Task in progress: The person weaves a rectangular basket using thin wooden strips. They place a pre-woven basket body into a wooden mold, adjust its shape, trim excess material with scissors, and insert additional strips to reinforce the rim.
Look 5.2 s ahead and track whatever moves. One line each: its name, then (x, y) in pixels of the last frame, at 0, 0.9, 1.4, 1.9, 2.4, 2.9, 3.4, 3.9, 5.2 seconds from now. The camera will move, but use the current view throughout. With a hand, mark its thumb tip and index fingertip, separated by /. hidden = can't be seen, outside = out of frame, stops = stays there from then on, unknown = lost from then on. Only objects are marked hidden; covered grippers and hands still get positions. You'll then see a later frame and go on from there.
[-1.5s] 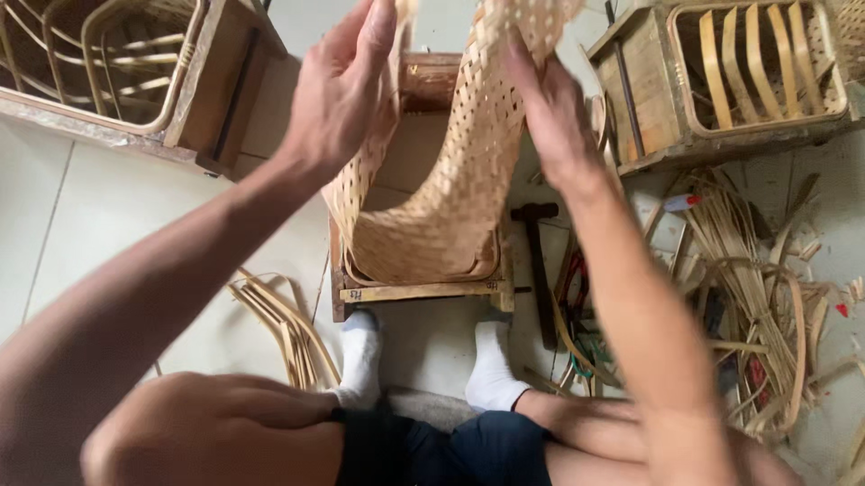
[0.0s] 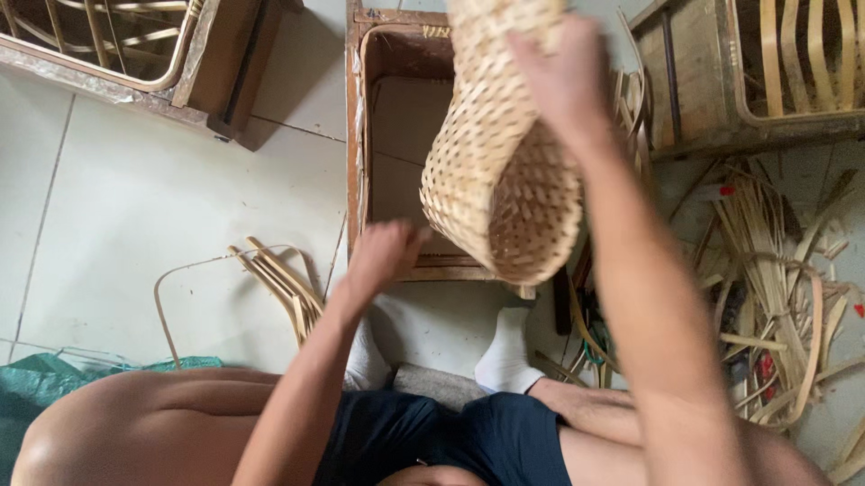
woven bamboo basket body: (500, 149) (431, 123) (469, 119) (452, 147) (439, 171) (432, 169) (434, 160) (422, 182) (438, 166)
right hand: (517, 30)/(524, 28) (436, 100)/(446, 108) (465, 98)/(470, 107) (449, 161)/(456, 188) (454, 169)/(448, 181) (458, 156)/(451, 172) (443, 150)/(449, 165) (477, 191)/(477, 194) (495, 284)/(484, 260)

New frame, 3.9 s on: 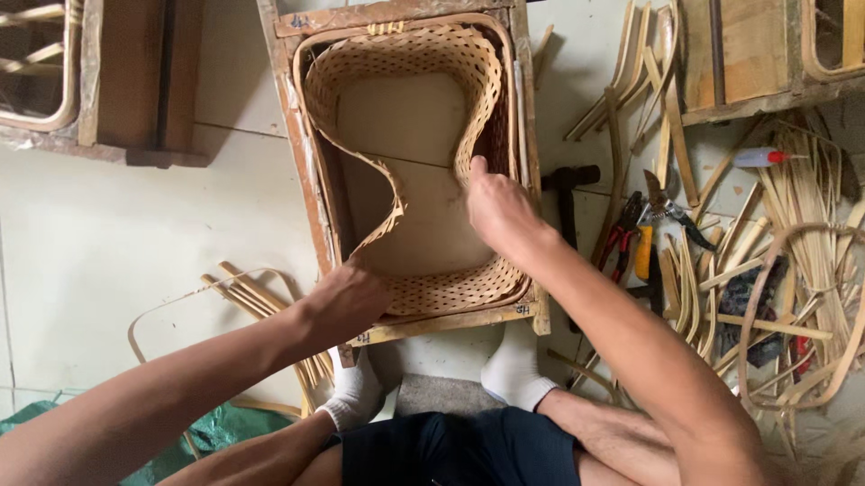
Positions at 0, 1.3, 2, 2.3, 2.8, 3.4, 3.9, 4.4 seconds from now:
woven bamboo basket body: (416, 173) (432, 158) (396, 157) (388, 164) (391, 158) (388, 153) (399, 152) (399, 144)
left hand: (369, 306)/(363, 304) (396, 332)/(375, 280) (397, 21)/outside (425, 12)/outside (442, 16)/outside (321, 37)/(315, 18) (323, 25)/(319, 17) (323, 8)/(329, 21)
right hand: (482, 182)/(483, 183) (509, 292)/(495, 267) (454, 180)/(483, 143) (455, 149)/(467, 145) (459, 144)/(466, 148) (475, 141)/(470, 149) (474, 142)/(472, 149) (480, 139)/(474, 143)

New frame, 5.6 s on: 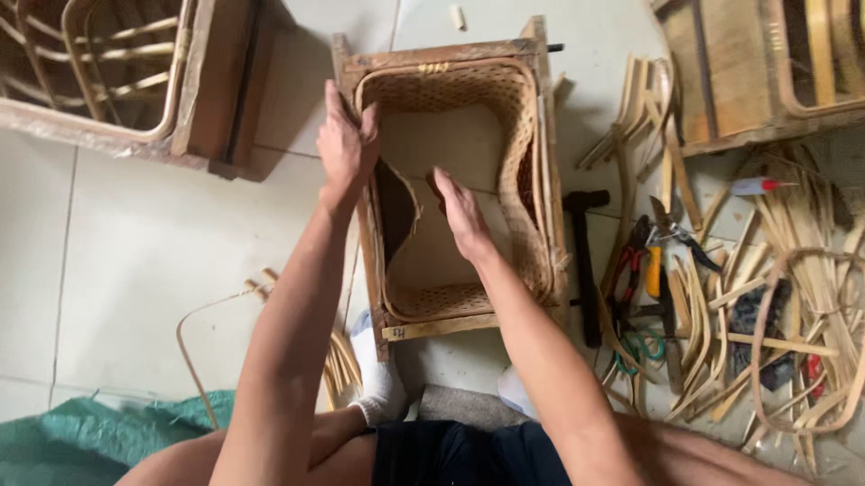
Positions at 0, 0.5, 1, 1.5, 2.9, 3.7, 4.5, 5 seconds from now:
woven bamboo basket body: (453, 192) (445, 200) (439, 208) (426, 198) (437, 219) (444, 204) (459, 195) (458, 192)
left hand: (367, 106)/(324, 80) (363, 102)/(325, 86) (490, 95)/(489, 27) (489, 89)/(483, 24) (338, 125)/(312, 105) (490, 165)/(487, 164) (419, 176)/(338, 157) (399, 199)/(341, 174)
right hand: (432, 171)/(424, 169) (439, 215)/(444, 197) (506, 195)/(507, 199) (502, 196)/(498, 200) (361, 218)/(368, 197) (513, 107)/(530, 103) (454, 184)/(442, 172) (398, 200)/(364, 190)

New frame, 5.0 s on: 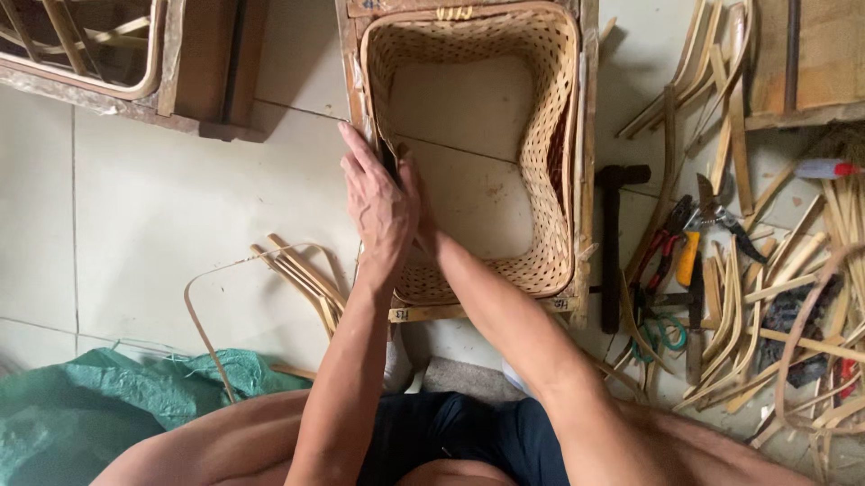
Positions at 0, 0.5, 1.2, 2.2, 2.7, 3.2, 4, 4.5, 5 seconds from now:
woven bamboo basket body: (470, 155) (465, 170) (469, 176) (468, 181) (468, 175) (457, 174) (472, 182) (474, 189) (461, 179)
left hand: (402, 163)/(335, 131) (426, 162)/(344, 126) (377, 162)/(346, 114) (402, 308)/(380, 294) (396, 194)/(338, 161) (386, 182)/(350, 156) (531, 156)/(525, 148) (545, 152)/(539, 127) (542, 141)/(535, 121)
right hand: (403, 162)/(366, 148) (465, 152)/(466, 139) (539, 163)/(544, 169) (424, 302)/(426, 307) (394, 189)/(381, 171) (386, 174)/(360, 163) (545, 110)/(576, 100) (554, 153)/(575, 152) (534, 128)/(577, 111)

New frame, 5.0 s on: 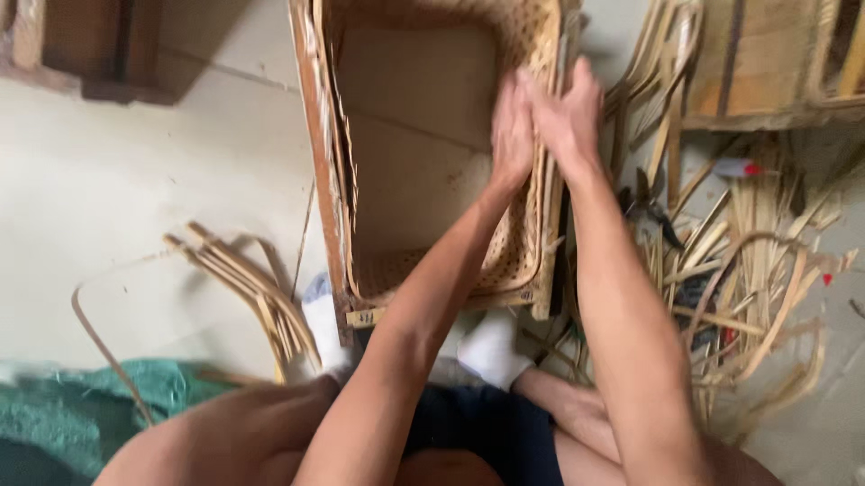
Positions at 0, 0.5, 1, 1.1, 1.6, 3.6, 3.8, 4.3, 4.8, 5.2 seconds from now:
woven bamboo basket body: (435, 142) (419, 148) (428, 132) (431, 136) (437, 138) (453, 131) (451, 125) (443, 141) (424, 150) (429, 167)
rectangular wooden mold: (435, 146) (435, 146) (435, 146) (435, 146) (435, 146) (447, 134) (446, 127) (435, 161) stops
left hand: (522, 105)/(511, 85) (489, 108)/(474, 85) (344, 147)/(298, 111) (341, 148)/(307, 116) (385, 114)/(311, 66) outside (388, 23)/(332, 22) (405, 284)/(412, 192) (417, 288)/(420, 247) (436, 309)/(440, 235)
right hand: (524, 89)/(564, 75) (498, 135)/(563, 122) (341, 135)/(307, 124) (344, 142)/(301, 138) (456, 110)/(467, 87) (549, 97)/(553, 98) (525, 51)/(536, 43) (482, 225)/(486, 147) (473, 278)/(446, 249) (453, 153)/(478, 52)

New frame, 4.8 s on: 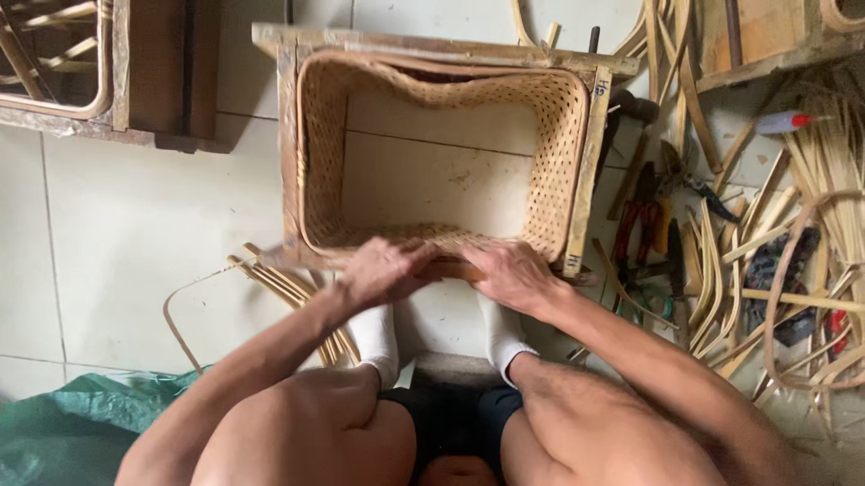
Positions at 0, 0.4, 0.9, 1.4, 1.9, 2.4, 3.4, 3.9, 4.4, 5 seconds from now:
woven bamboo basket body: (439, 159) (441, 170) (454, 167) (445, 161) (466, 164) (443, 159) (452, 159) stops
rectangular wooden mold: (439, 162) (439, 162) (439, 162) (439, 162) (463, 163) (443, 159) (453, 159) stops
dark-bladed knife: hidden hidden hidden hidden hidden hidden (674, 277) (589, 296) (464, 259) (461, 260)
left hand: (437, 282)/(439, 246) (453, 298)/(455, 231) (448, 305)/(454, 254) (429, 291)/(463, 247) (428, 277)/(422, 246) (417, 268)/(413, 239) (423, 254)/(424, 236) (435, 262)/(439, 245) (433, 256)/(432, 246) (442, 276)/(437, 236)
right hand: (490, 274)/(464, 249) (462, 157)/(475, 72) (434, 90)/(456, 64) (446, 163)/(457, 109) (490, 281)/(479, 246) (636, 266)/(639, 251) (665, 291)/(671, 286) (593, 320)/(594, 285) (536, 304)/(503, 261) (532, 298)/(503, 262)

